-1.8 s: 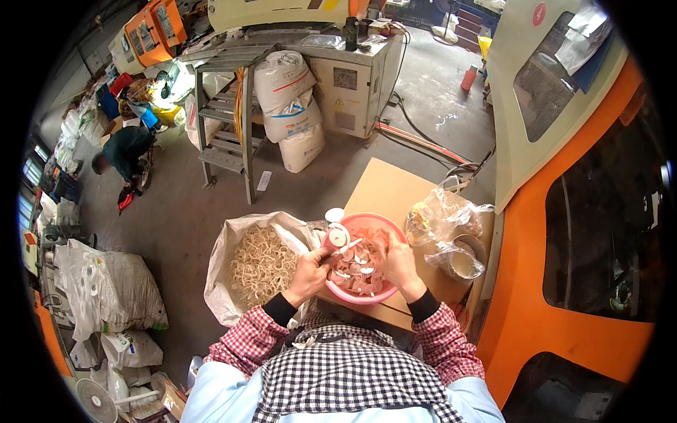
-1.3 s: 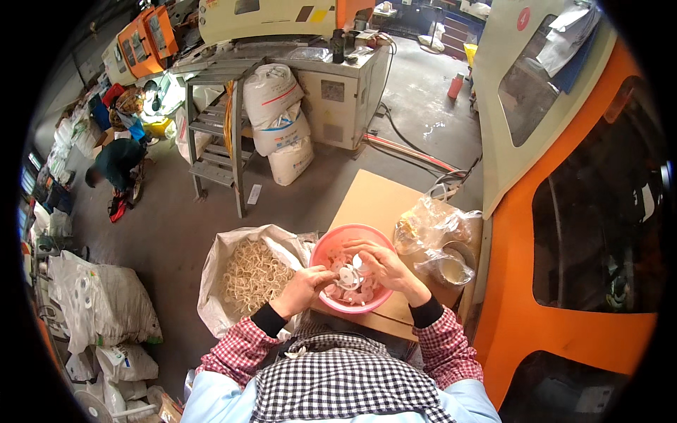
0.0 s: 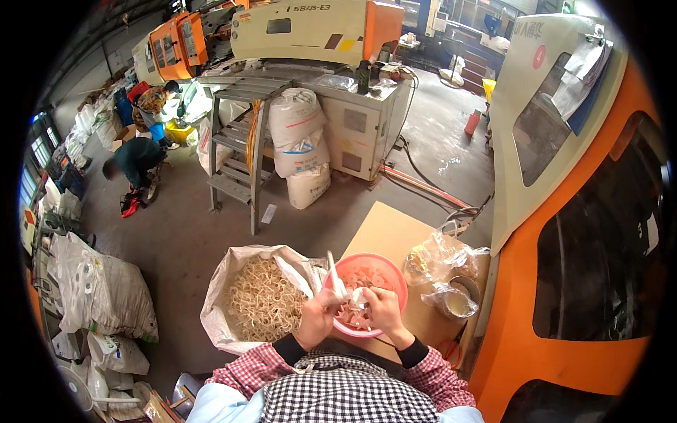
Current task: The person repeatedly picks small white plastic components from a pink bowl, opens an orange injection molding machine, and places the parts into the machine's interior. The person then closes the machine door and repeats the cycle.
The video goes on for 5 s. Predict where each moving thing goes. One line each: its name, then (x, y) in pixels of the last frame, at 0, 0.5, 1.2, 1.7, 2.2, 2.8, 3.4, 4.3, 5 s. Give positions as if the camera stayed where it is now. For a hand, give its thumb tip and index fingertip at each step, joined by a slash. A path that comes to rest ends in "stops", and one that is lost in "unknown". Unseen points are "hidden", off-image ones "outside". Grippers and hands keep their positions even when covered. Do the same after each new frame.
orange sliding machine door: (577, 344) (577, 344) (577, 344) (577, 344) (577, 344) hidden hidden (604, 371) (631, 354)
white plastic runner with round parts: (344, 290) (343, 292) (371, 319) (243, 309) hidden hidden hidden hidden hidden
left hand: (340, 303)/(344, 298) (339, 293)/(349, 299) (344, 320)/(348, 314) (250, 316)/(245, 316) (368, 379)/(369, 371) unknown
right hand: (365, 292)/(364, 296) (357, 305)/(353, 298) (370, 296)/(362, 305) (376, 286)/(378, 285) (390, 345)/(380, 341) outside outside outside outside

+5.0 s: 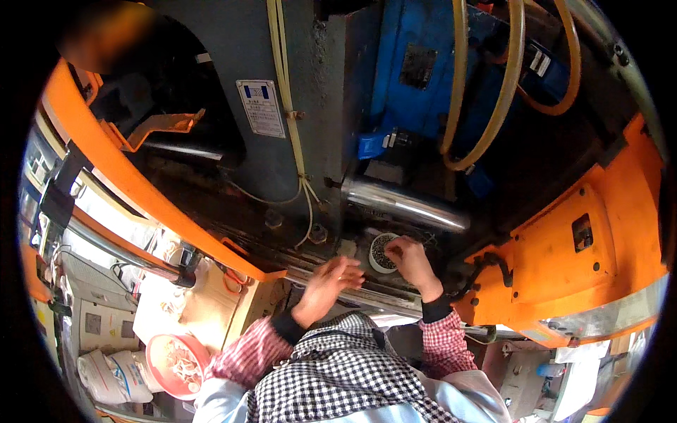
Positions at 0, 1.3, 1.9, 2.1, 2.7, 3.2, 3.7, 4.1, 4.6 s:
white plastic runner with round parts: hidden hidden hidden hidden hidden (401, 51) (401, 51) (366, 41) (374, 46)
handful of small metal inserts: (389, 254) (357, 290) (322, 307) (322, 310) (316, 312) (304, 308) (292, 311) hidden hidden
left hand: (343, 262)/(355, 263) (339, 289)/(350, 289) (312, 301)/(324, 302) (313, 307)/(323, 312) (314, 306)/(324, 310) (305, 301)/(310, 305) (291, 304)/(297, 308) (283, 305)/(291, 307) (285, 317)/(289, 323)
right hand: (390, 256)/(390, 249) (341, 293)/(341, 283) (317, 311)/(316, 308) (319, 314)/(315, 310) (324, 311)/(320, 306) (348, 230)/(356, 237) (384, 77)/(386, 75) (390, 49)/(383, 49) (407, 55)/(402, 58)

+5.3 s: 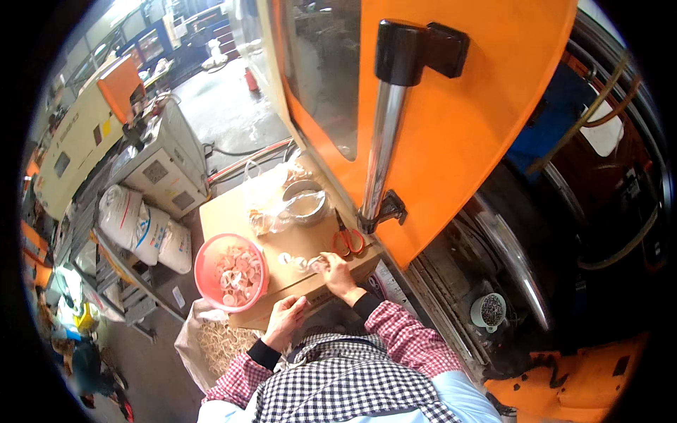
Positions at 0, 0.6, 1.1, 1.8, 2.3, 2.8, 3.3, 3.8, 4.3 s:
white plastic runner with round parts: (301, 262) (296, 247) stops
handful of small metal inserts: hidden (441, 290) (456, 282) (461, 269) (464, 259) (486, 246) hidden hidden hidden
left hand: (305, 299)/(307, 305) (439, 284)/(442, 291) (463, 269)/(467, 277) (452, 267)/(456, 278) (469, 246)/(472, 253) (484, 232)/(486, 246) (466, 253)/(466, 265) (455, 252)/(456, 265) (453, 253)/(454, 264)
right hand: (319, 263)/(322, 257) (451, 293)/(452, 287) (555, 161)/(553, 163) (548, 153)/(548, 154) (530, 192)/(529, 189) (498, 240)/(499, 235) (562, 152)/(562, 150) (559, 142)/(564, 139) (558, 150)/(570, 140)

